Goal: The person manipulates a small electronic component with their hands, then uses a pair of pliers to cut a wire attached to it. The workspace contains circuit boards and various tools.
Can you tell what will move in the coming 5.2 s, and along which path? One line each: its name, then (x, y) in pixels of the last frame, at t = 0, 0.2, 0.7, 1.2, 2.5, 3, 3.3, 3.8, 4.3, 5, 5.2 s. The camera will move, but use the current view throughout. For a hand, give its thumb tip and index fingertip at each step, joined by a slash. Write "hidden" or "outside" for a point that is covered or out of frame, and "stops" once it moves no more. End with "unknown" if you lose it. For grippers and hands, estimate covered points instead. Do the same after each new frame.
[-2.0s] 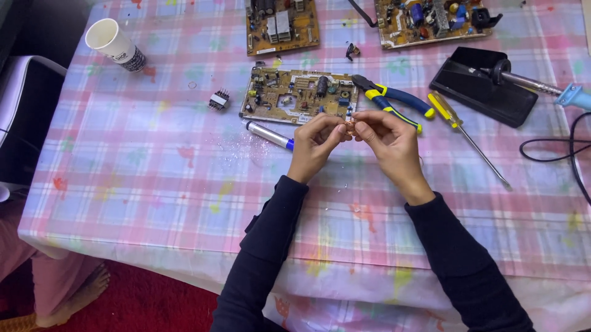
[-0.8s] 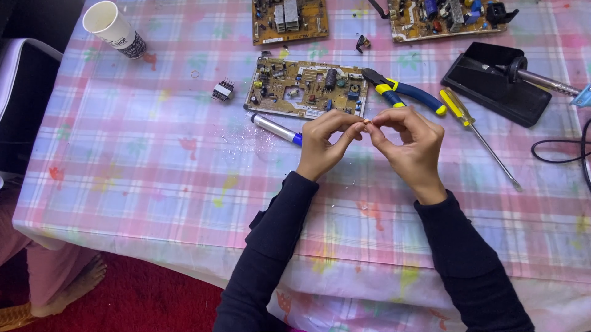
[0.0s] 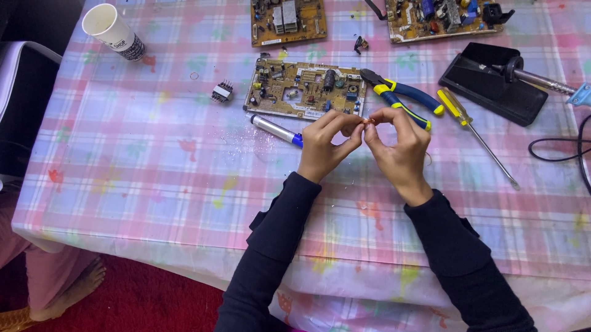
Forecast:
small copper wire coil: (367, 121) (366, 121) (360, 120) (362, 121) (361, 132) (362, 131) (362, 132) (364, 127) (364, 118) (368, 118) (373, 122)
right hand: (370, 120)/(372, 116) (370, 119)/(370, 105) (362, 122)/(375, 100) (365, 120)/(388, 100) (368, 131)/(369, 108) (370, 127)/(372, 112) (368, 129)/(372, 114) (370, 123)/(366, 120) (364, 123)/(369, 113) (372, 119)/(376, 108) (376, 120)/(379, 116)

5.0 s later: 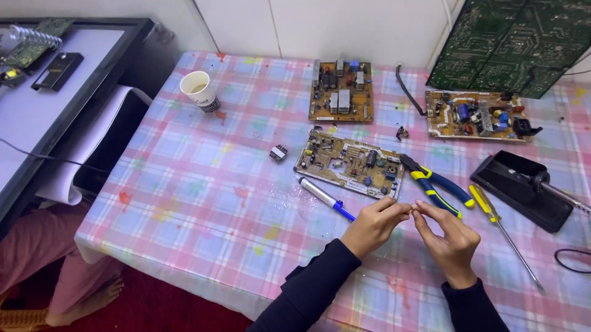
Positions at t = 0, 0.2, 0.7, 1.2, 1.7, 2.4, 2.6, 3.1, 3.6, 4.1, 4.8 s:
small copper wire coil: (412, 209) (416, 213) (416, 209) (419, 214) (406, 220) (405, 225) (405, 223) (409, 224) (415, 230) (410, 216) (400, 210)
left hand: (407, 216)/(412, 209) (410, 219)/(416, 212) (413, 208)/(416, 208) (417, 217)/(419, 212) (403, 212)/(405, 215) (401, 219)/(405, 223) (403, 217)/(407, 219) (407, 223)/(410, 224) (413, 236)/(417, 234) (406, 218)/(411, 215) (394, 206)/(397, 199)
right hand: (415, 210)/(420, 203) (418, 212)/(422, 210) (420, 207)/(424, 201) (424, 214)/(425, 210) (411, 223)/(413, 217) (404, 224)/(406, 224) (411, 225)/(412, 215) (411, 222)/(416, 223) (419, 222)/(418, 225) (415, 213)/(416, 207) (417, 217)/(413, 199)

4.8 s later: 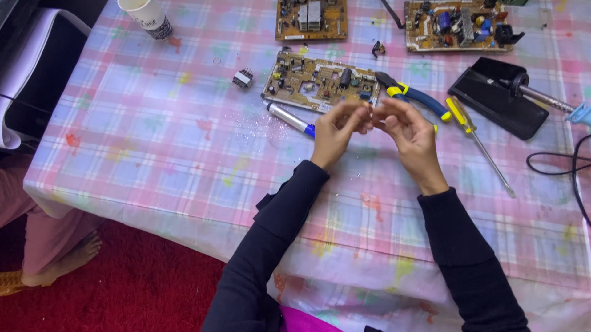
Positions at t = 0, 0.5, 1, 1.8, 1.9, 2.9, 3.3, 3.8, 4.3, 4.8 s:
small copper wire coil: (370, 113) (356, 106) (294, 26) (259, 75) stops
small black inductor with copper winding: (378, 49) (378, 49) (378, 49) (378, 49) (378, 49) (375, 49) (370, 46) (405, 100) (390, 107) (391, 106)
left hand: (365, 110)/(368, 102) (361, 117)/(351, 95) (299, 39)/(285, 25) (230, 59)/(225, 52) (229, 57)/(224, 52) (329, 88)/(345, 78) (332, 92)/(344, 81) (397, 117)/(398, 89) (391, 110)/(388, 93) (391, 110)/(389, 90)
right hand: (388, 116)/(384, 99) (406, 108)/(406, 101) (494, 8)/(495, 18) (419, 95)/(417, 99) (425, 90)/(423, 93) (377, 47)/(367, 29) (360, 48)/(363, 33) (416, 99)/(416, 93) (394, 110)/(402, 98) (395, 111)/(404, 102)

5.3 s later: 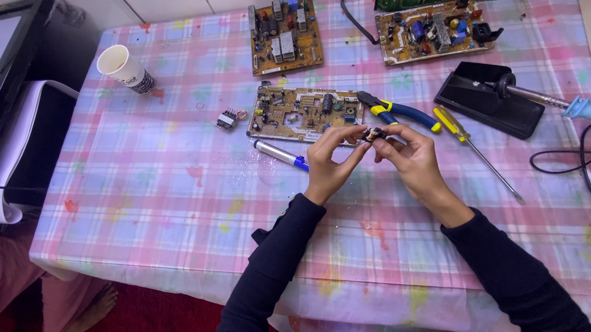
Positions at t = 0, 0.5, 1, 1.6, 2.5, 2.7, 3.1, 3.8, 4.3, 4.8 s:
small black inductor with copper winding: (372, 135) (366, 132) (370, 136) (371, 136) (368, 143) (371, 147) (381, 135) (373, 143) (381, 123) (364, 133)
left hand: (368, 142)/(363, 127) (362, 138)/(360, 128) (365, 141)/(368, 132) (369, 143)/(371, 139) (362, 145)/(362, 144) (366, 153)/(367, 154) (364, 149)/(362, 147) (367, 143)/(365, 139) (369, 142)/(362, 127) (367, 142)/(357, 126)
right hand: (375, 141)/(376, 132) (374, 143)/(382, 120) (378, 141)/(382, 130) (377, 140)/(380, 128) (374, 139)/(378, 135) (376, 142)/(379, 137) (384, 135)/(390, 126) (378, 139)/(382, 134) (387, 132)/(390, 122) (372, 141)/(371, 131)

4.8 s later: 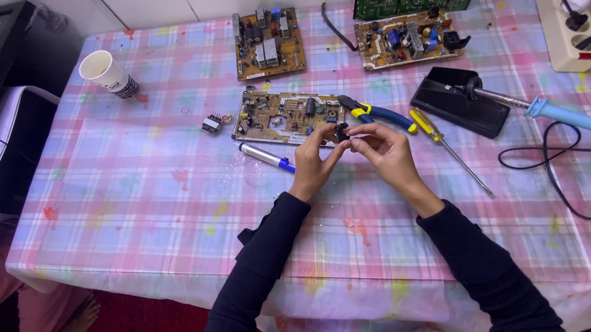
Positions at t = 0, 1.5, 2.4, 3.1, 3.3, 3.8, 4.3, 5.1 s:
small black inductor with copper winding: (342, 132) (320, 128) (297, 117) (297, 117) (301, 118) (299, 117) (297, 114) (305, 119)
blue and yellow cutting pliers: (371, 113) (370, 118) (339, 160) (346, 147) (349, 143) (331, 161) (344, 151) (336, 162)
left hand: (346, 142)/(337, 126) (312, 131)/(314, 118) (291, 121)/(288, 109) (290, 118)/(286, 110) (294, 119)/(293, 113) (306, 122)/(296, 111) (297, 120)/(286, 107) (310, 128)/(299, 109)
right hand: (351, 141)/(349, 131) (396, 127)/(382, 128) (378, 162)/(324, 161) (360, 179)/(327, 143) (354, 146)/(328, 137) (375, 153)/(331, 144) (378, 157)/(324, 150) (365, 177)/(331, 165)

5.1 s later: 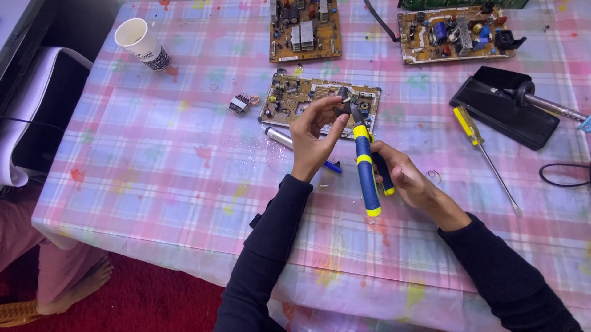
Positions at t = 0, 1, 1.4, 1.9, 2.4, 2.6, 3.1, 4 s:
small black inductor with copper winding: (343, 106) (347, 112) (349, 112) (345, 111) (347, 117) (344, 124) (351, 132) (346, 134)
blue and yellow cutting pliers: (368, 155) (381, 145) (374, 151) (379, 158) (386, 154) (384, 160) (390, 161) (385, 168)
left hand: (346, 116)/(337, 96) (352, 116)/(349, 103) (339, 114)/(349, 113) (349, 119)/(342, 113) (357, 131)/(344, 92) (351, 139)/(343, 94) (357, 146)/(354, 99) (357, 150)/(355, 108)
right hand: (400, 174)/(360, 158) (422, 146)/(362, 144) (412, 160)/(359, 149) (411, 164)/(358, 154) (426, 155)/(362, 151) (416, 159)/(361, 163) (419, 147)/(380, 162) (392, 166)/(378, 175)

